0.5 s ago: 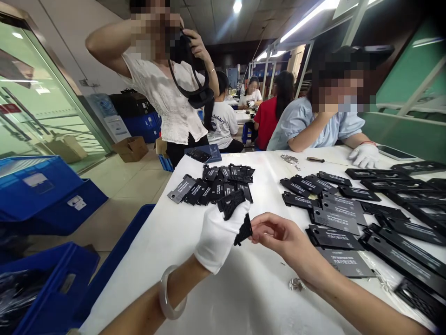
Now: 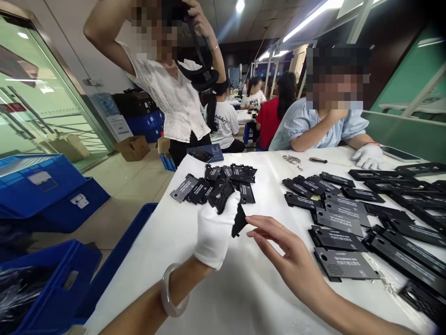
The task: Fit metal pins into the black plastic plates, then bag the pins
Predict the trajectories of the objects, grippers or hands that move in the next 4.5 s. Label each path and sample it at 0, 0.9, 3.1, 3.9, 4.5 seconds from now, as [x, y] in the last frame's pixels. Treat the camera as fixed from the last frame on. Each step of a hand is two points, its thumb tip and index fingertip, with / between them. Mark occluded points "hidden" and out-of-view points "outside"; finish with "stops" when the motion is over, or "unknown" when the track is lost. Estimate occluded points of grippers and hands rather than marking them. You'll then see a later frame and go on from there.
black plastic plate with white print: [229, 207] [228, 206] [439, 294] [344, 252] [277, 241]
black plastic plate with hole: hidden hidden [426, 293] [334, 257] [274, 244]
right hand: [256, 236]/[245, 220] [260, 236]/[246, 228] outside/[445, 293] [343, 263]/[334, 243] [289, 253]/[274, 233]

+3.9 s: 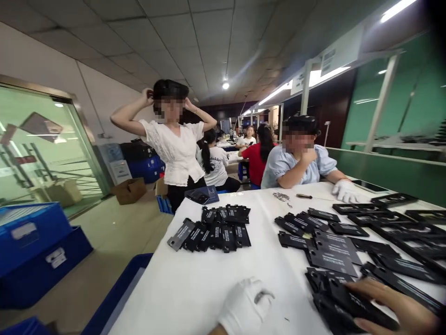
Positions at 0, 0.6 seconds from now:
black plastic plate with white print: [348, 300] [278, 290]
black plastic plate with hole: [341, 308] [276, 295]
left hand: [267, 297]/[275, 300] [244, 266]/[246, 268]
right hand: [351, 315]/[337, 289] [292, 305]/[275, 281]

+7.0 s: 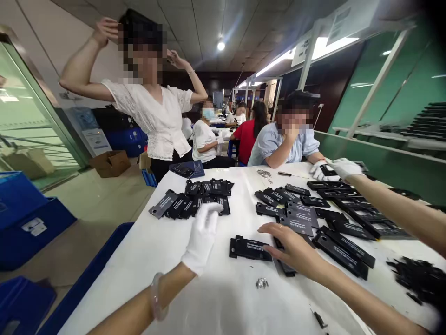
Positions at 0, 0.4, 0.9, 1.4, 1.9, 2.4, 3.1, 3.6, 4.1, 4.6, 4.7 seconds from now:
black plastic plate with white print: [251, 248] [252, 244] [269, 220] [274, 218] [248, 241] [246, 243] [340, 237] [359, 266] [306, 188] [258, 181] [258, 184]
black plastic plate with hole: [249, 252] [249, 252] [249, 252] [248, 249] [246, 245] [246, 247] [339, 243] [356, 271] [305, 192] [258, 184] [257, 186]
right hand: [268, 248]/[259, 234] [258, 254]/[250, 235] [283, 224]/[255, 216] [282, 225]/[262, 220] [251, 254]/[248, 235] [249, 259]/[243, 236] [335, 251]/[332, 229] [360, 278]/[351, 256] [306, 195]/[304, 185] [259, 182]/[259, 179] [257, 184]/[258, 182]

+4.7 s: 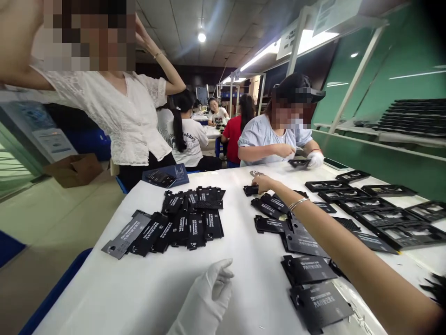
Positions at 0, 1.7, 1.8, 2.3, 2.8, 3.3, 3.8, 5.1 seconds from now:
black plastic plate with hole: [252, 192] hidden hidden hidden hidden hidden hidden [263, 186]
black plastic plate with white print: [213, 224] [219, 237] [221, 240] [232, 261] [252, 277] [299, 290] [249, 334] [231, 310]
black plastic plate with hole: hidden [221, 242] [221, 245] [231, 266] [246, 289] stops
right hand: [253, 189]/[253, 187] [226, 234]/[214, 234] [226, 234]/[215, 235] [242, 262]/[227, 250] [261, 303]/[242, 266] [305, 266]/[273, 283] outside [258, 327]/[257, 325]

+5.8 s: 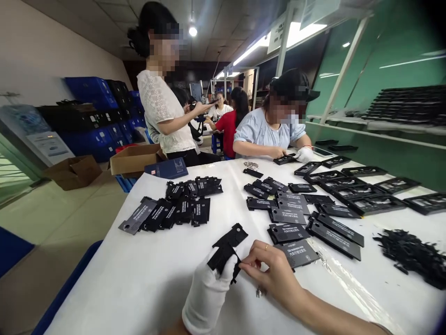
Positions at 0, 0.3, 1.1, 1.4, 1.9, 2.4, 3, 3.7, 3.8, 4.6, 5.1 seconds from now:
black plastic plate with white print: [224, 260] [222, 261] [220, 261] [222, 259] [226, 246] [219, 244] [217, 249] [228, 262] [230, 259] [243, 262] [245, 255]
black plastic plate with hole: [232, 237] [232, 237] [232, 237] [232, 237] [232, 237] [232, 237] [232, 237] [232, 237] [232, 237] [224, 240] [223, 228]
left hand: [235, 257]/[237, 251] [229, 257]/[231, 258] [228, 256]/[227, 250] [230, 250]/[232, 245] [237, 255]/[233, 262] [232, 252]/[230, 260] [229, 254]/[229, 254] [243, 267]/[243, 255] [247, 270]/[246, 253] [219, 254]/[218, 238] [216, 257]/[215, 246]
right hand: [242, 264]/[246, 270] [240, 263]/[245, 268] [237, 270]/[241, 267] [240, 267]/[239, 267] [245, 260]/[241, 267] [249, 270]/[235, 258] [249, 273]/[234, 260] [251, 266]/[248, 259] [255, 259]/[252, 256] [260, 249]/[256, 249] [257, 293]/[260, 299]

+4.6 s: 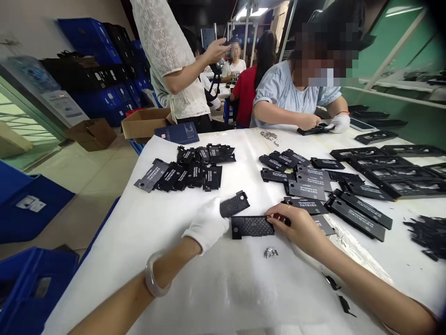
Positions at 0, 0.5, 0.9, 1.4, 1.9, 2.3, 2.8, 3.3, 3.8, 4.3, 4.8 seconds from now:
black plastic plate with hole: [233, 205] [236, 193] [236, 197] [235, 210] [236, 216] [240, 221] [238, 212] [227, 214] [227, 217] [227, 216] [231, 211]
left hand: [228, 217]/[227, 203] [227, 219]/[226, 210] [243, 207]/[243, 216] [254, 221]/[244, 219] [257, 226]/[250, 219] [258, 234]/[252, 225] [250, 226]/[245, 218] [243, 223]/[235, 219] [243, 223]/[234, 220] [243, 223]/[233, 221] [247, 221]/[240, 215]
right hand: [270, 216]/[265, 216] [263, 253]/[266, 258] [261, 249]/[264, 255] [265, 231]/[262, 228] [265, 227]/[267, 229] [266, 228]/[269, 230] [262, 228]/[259, 226] [260, 235]/[246, 223] [261, 235]/[246, 222] [263, 234]/[247, 224] [270, 220]/[256, 218]

